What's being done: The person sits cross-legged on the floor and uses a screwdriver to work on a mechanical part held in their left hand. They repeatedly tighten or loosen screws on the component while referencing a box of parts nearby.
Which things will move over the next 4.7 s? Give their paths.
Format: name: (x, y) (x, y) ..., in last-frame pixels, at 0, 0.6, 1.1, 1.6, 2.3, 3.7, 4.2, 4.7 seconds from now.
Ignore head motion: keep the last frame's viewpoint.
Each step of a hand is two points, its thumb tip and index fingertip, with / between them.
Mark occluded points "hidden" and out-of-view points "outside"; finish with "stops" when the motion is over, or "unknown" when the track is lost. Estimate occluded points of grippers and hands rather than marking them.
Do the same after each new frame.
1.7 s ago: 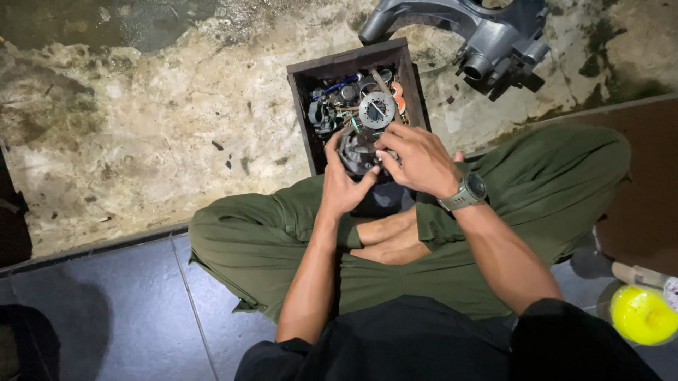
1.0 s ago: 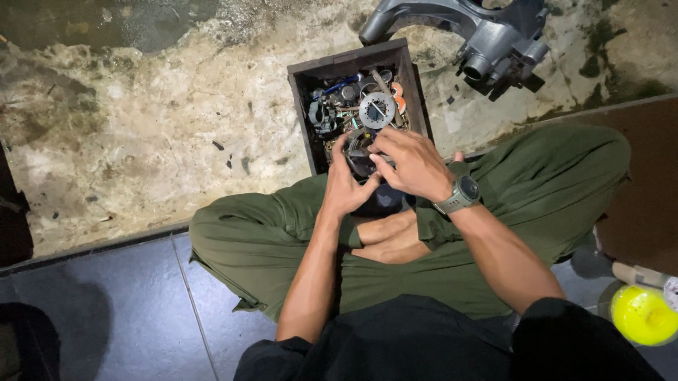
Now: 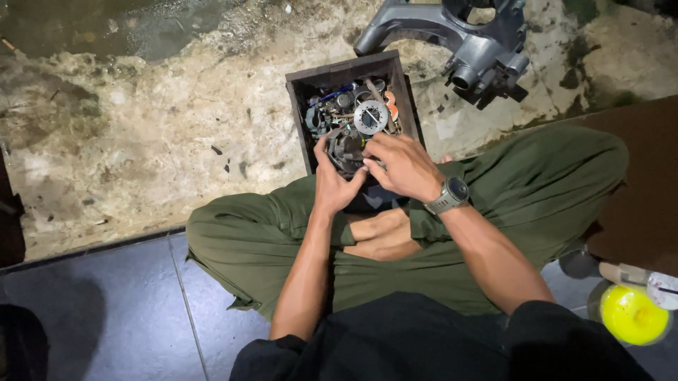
small blue-handled brush: (364, 152) (367, 150) (371, 146) (375, 143) (371, 149) (373, 140) stops
left hand: (365, 170)/(327, 132) (375, 174)/(341, 134) (372, 174)/(337, 134) (370, 174)/(336, 135) (373, 176)/(339, 135) (368, 177)/(339, 137) stops
right hand: (367, 164)/(367, 157) (370, 156)/(368, 155) (375, 154)/(376, 150) (379, 149)/(376, 150) (374, 154)/(375, 153) (372, 142)/(372, 140) (369, 147)/(371, 146) (370, 147)/(368, 146)

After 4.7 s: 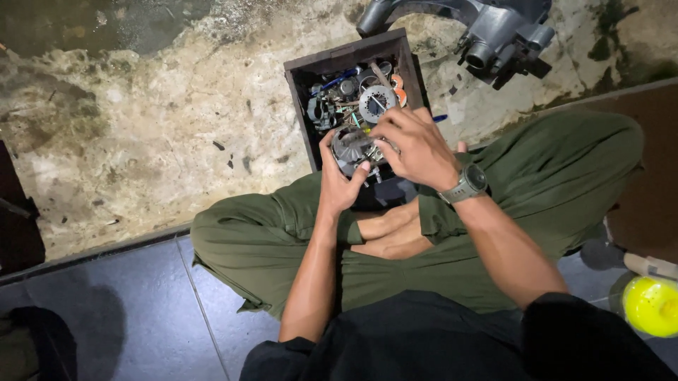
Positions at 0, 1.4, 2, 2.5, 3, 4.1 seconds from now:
right hand: (375, 141)/(373, 140) (380, 140)/(376, 136) (388, 131)/(386, 130) (380, 136)/(384, 135) stops

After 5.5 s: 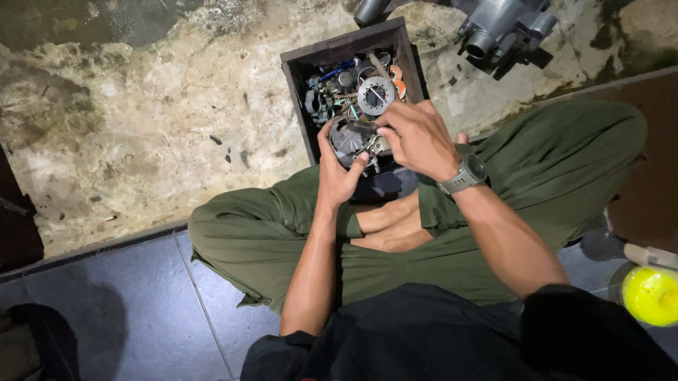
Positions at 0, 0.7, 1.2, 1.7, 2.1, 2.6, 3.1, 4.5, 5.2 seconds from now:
grey metal carburetor: (353, 144) (352, 142) (349, 141) (349, 141) (348, 143) (337, 141) (319, 158) (309, 169) (314, 174)
small blue-handled brush: (378, 125) (380, 123) (379, 120) (373, 129) (371, 130) (366, 129) (355, 142) (328, 159) (329, 160)
left hand: (368, 158)/(334, 120) (365, 155)/(334, 120) (364, 151)/(331, 117) (362, 154)/(329, 120) (362, 153)/(328, 120) (359, 154)/(323, 123) (337, 172)/(297, 141) (326, 176)/(290, 147) (330, 183)/(305, 148)
right hand: (382, 133)/(382, 129) (382, 134)/(385, 126) (382, 129)/(385, 122) (379, 135)/(372, 129) (376, 136)/(368, 129) (380, 133)/(366, 128) (365, 139)/(361, 137) (330, 157)/(332, 157) (333, 161)/(331, 161)

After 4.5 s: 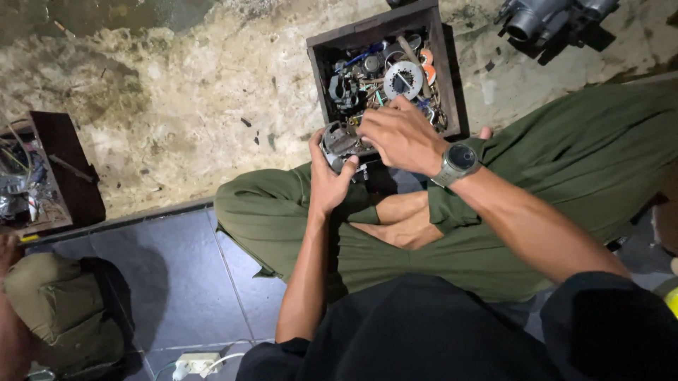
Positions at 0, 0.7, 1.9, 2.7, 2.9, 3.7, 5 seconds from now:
grey metal carburetor: (341, 147) (346, 152) (345, 148) (319, 145) (319, 145) (325, 147) (328, 145)
small blue-handled brush: (360, 138) (361, 139) (364, 135) (366, 125) (367, 127) (372, 133) (375, 137)
left hand: (358, 155)/(325, 124) (361, 163)/(339, 125) (357, 158)/(334, 124) (331, 151)/(303, 137) (330, 149)/(301, 134) (350, 151)/(316, 129) (354, 149)/(317, 129)
right hand: (362, 135)/(364, 135) (365, 140)/(363, 140) (369, 138)/(368, 134) (371, 134)/(370, 128) (368, 147)/(371, 137) (369, 139)/(371, 142) (375, 146)/(379, 146)

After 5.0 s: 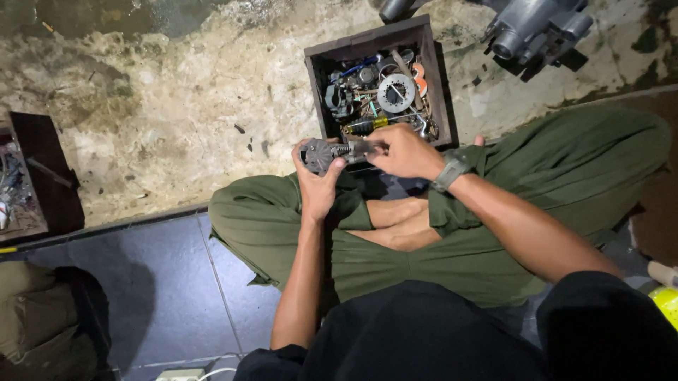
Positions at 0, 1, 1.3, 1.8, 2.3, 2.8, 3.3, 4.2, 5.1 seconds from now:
small blue-handled brush: (373, 147) (367, 177) stops
left hand: (351, 158)/(314, 138) (343, 155)/(313, 139) (344, 153)/(313, 138) (343, 153)/(311, 139) (320, 147)/(309, 138) (324, 147)/(310, 136) stops
right hand: (373, 156)/(376, 155) (363, 159)/(356, 156) (362, 161)/(362, 157) (361, 162)/(362, 152) (363, 159)/(362, 152) (362, 158)/(364, 154) (363, 159)/(369, 155) stops

